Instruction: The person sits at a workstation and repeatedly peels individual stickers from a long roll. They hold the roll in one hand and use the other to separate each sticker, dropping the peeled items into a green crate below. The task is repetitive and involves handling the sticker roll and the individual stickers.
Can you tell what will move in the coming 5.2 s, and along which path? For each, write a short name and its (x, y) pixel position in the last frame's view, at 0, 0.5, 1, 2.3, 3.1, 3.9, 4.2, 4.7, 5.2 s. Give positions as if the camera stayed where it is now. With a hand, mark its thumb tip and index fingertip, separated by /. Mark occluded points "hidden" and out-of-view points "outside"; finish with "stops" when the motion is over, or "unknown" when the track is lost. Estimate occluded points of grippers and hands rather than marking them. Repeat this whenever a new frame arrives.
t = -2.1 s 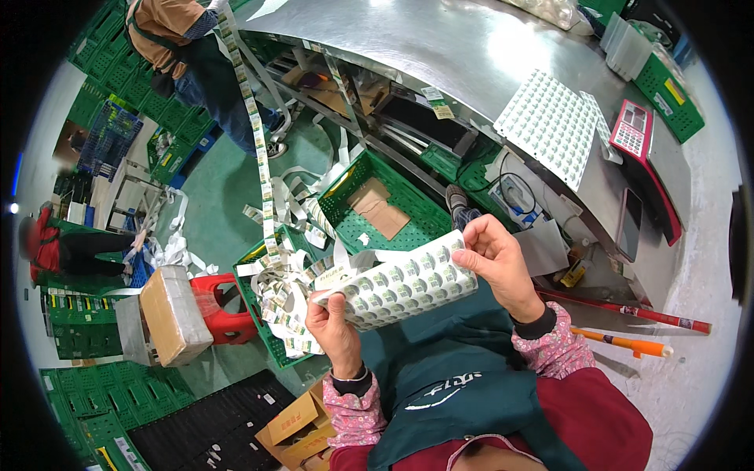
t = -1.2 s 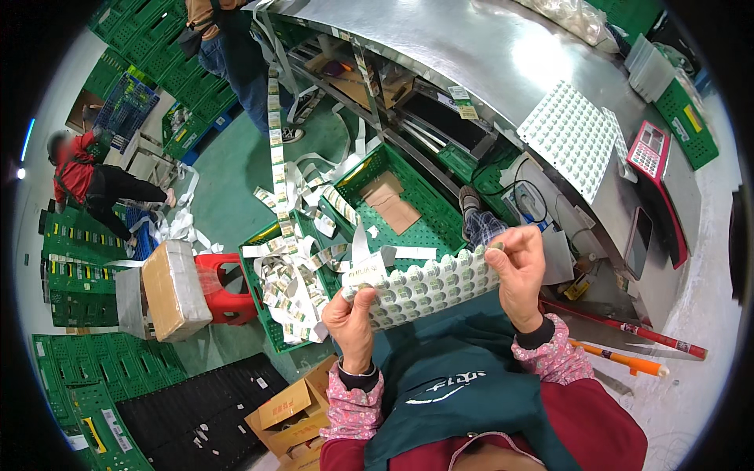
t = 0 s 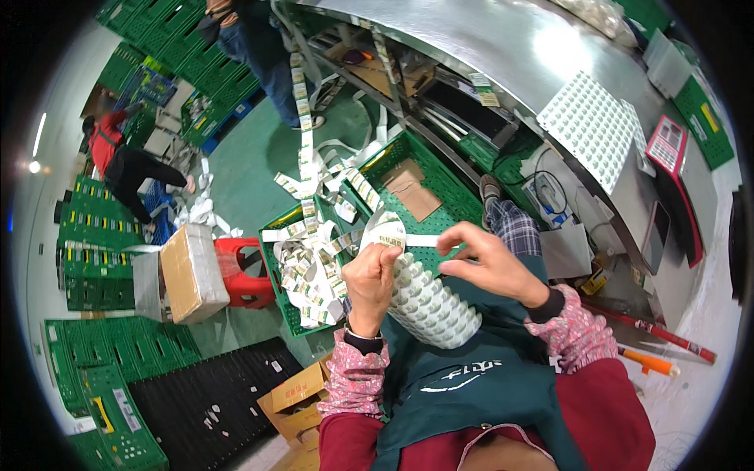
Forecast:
sheet of small oval green stickers: (429, 305) (435, 306) (432, 323) (382, 357) (399, 341) (404, 340) (404, 346) (410, 341) (410, 347)
long strip of rectangular product labels: (384, 233) (392, 229) (387, 226) (417, 245) (423, 222) (422, 217) (424, 214) (419, 223) (424, 214)
left hand: (395, 244)/(387, 257) (409, 238)/(402, 252) (395, 227)/(395, 248) (405, 259)/(412, 273) (419, 248)/(417, 256) (415, 231)/(417, 242) (425, 239)/(429, 254) (398, 218)/(421, 228) (403, 223)/(419, 218)
right hand: (444, 272)/(442, 247) (423, 251)/(427, 243) (425, 279)/(428, 275) (441, 225)/(450, 236) (440, 193)/(442, 207) (439, 239)/(443, 233) (443, 189)/(447, 189) (442, 255)/(440, 235) (442, 235)/(445, 219)

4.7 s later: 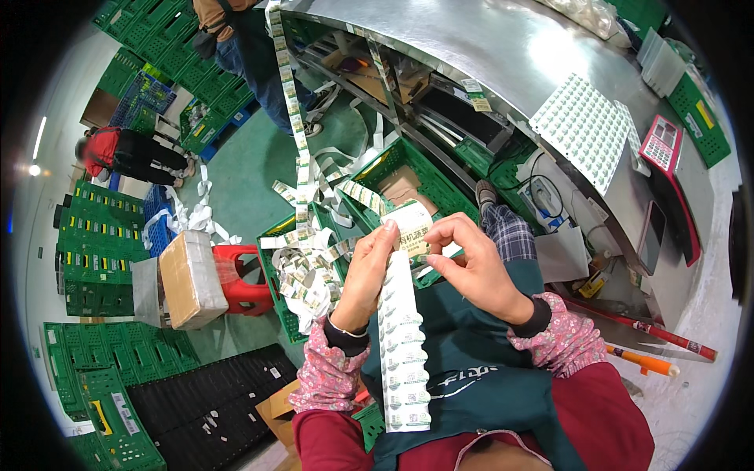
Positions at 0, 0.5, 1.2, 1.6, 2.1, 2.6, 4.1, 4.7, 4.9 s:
sheet of small oval green stickers: (403, 345) (403, 351) (399, 350) (420, 348) (411, 349) (426, 282) (371, 326) (377, 369) (392, 358)
long strip of rectangular product labels: (410, 228) (415, 219) (429, 216) (416, 214) (430, 191) (358, 177) (394, 216) (425, 256) (421, 255)
left hand: (390, 224)/(413, 233) (395, 228)/(411, 224) (410, 213)/(442, 213) (424, 231)/(436, 227) (436, 208)/(455, 215) (359, 186)/(365, 179) (380, 212)/(408, 221) (420, 276)/(421, 276) (406, 249)/(415, 268)
right hand: (433, 259)/(431, 240) (433, 240)/(436, 223) (457, 214)/(454, 184) (439, 225)/(441, 192) (439, 152)/(446, 107) (459, 248)/(454, 250) (453, 228)/(457, 238) (445, 253)/(450, 267) (438, 237)/(445, 252)

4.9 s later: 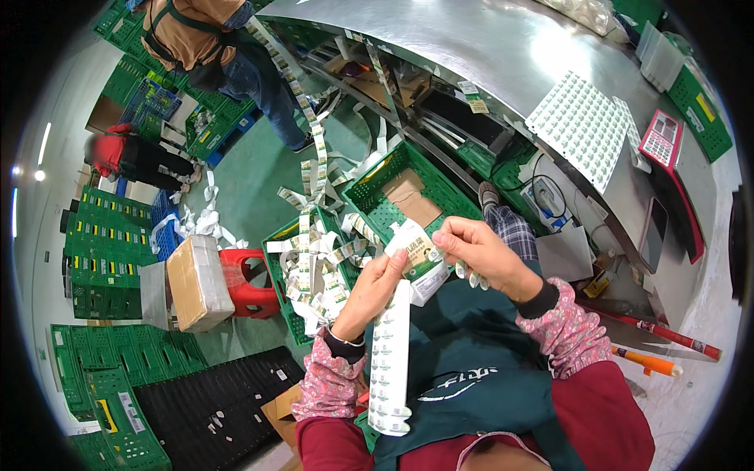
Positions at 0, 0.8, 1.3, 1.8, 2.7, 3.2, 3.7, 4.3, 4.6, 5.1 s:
sheet of small oval green stickers: (390, 357) (390, 358) (401, 350) (399, 349) (416, 350) (400, 355) (409, 353) (396, 363) (420, 283) (400, 263)
long strip of rectangular product labels: (417, 256) (418, 226) (410, 235) (420, 216) (410, 225) (418, 209) (409, 224) (417, 213) (365, 171) (326, 175)
left hand: (402, 250)/(413, 269) (417, 253)/(421, 247) (396, 232)/(417, 239) (418, 236)/(423, 232) (408, 241)/(413, 252) (419, 238)/(435, 249) (402, 224)/(430, 225) (429, 243)/(445, 229) (362, 174)/(377, 175) (330, 176)/(334, 178)
right hand: (433, 238)/(441, 253) (431, 217)/(443, 225) (425, 256)/(430, 242) (429, 222)/(428, 216) (429, 245)/(434, 219) (443, 183)/(446, 176) (433, 250)/(426, 220) (424, 195)/(437, 145) (454, 184)/(452, 183) (456, 276)/(460, 267)

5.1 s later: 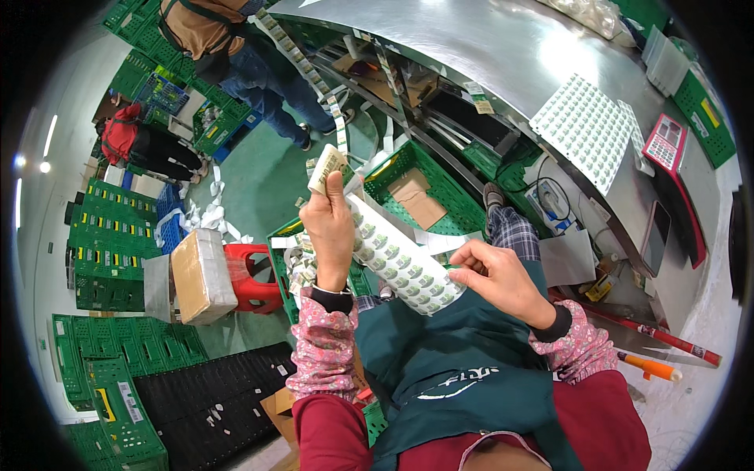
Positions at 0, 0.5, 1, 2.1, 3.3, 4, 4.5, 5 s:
sheet of small oval green stickers: (401, 259) (382, 285) (409, 339) (421, 346) (406, 254) (433, 268) (438, 288) (443, 279)
long strip of rectangular product labels: (330, 172) (329, 188) (400, 209) (418, 216) (334, 166) (366, 217) (368, 245) (380, 255)
left hand: (334, 173)/(338, 175) (311, 182)/(339, 172) (386, 210)/(417, 201) (411, 224)/(429, 227) (327, 165)/(332, 201) (356, 217)/(371, 222) (362, 255)/(377, 241) (387, 276)/(386, 270)
right hand: (456, 274)/(460, 264) (459, 306)/(469, 300) (412, 232)/(416, 232) (432, 237)/(440, 217) (491, 233)/(490, 248) (482, 264)/(496, 271) (496, 250)/(505, 254) (486, 240)/(496, 241)

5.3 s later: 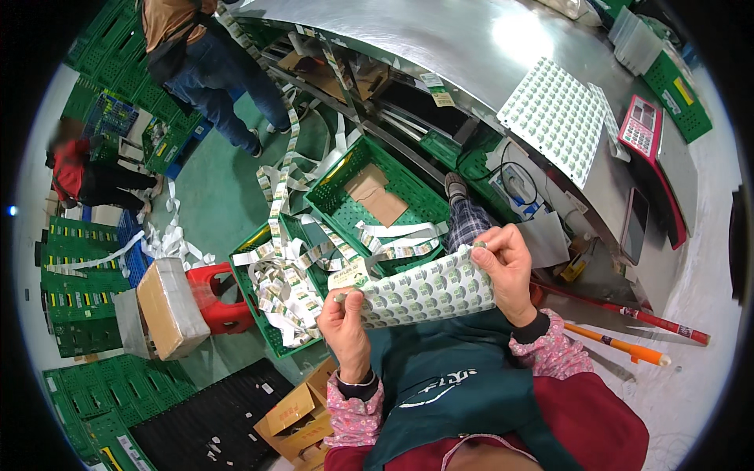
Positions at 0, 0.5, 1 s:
sheet of small oval green stickers: (426, 291) (441, 300) (444, 307)
long strip of rectangular product labels: (349, 276) (382, 274) (383, 290)
left hand: (355, 294)/(356, 293) (401, 309)/(392, 290) (395, 314)/(391, 310)
right hand: (474, 256)/(487, 245) (477, 281)/(475, 267) (480, 291)/(486, 288)

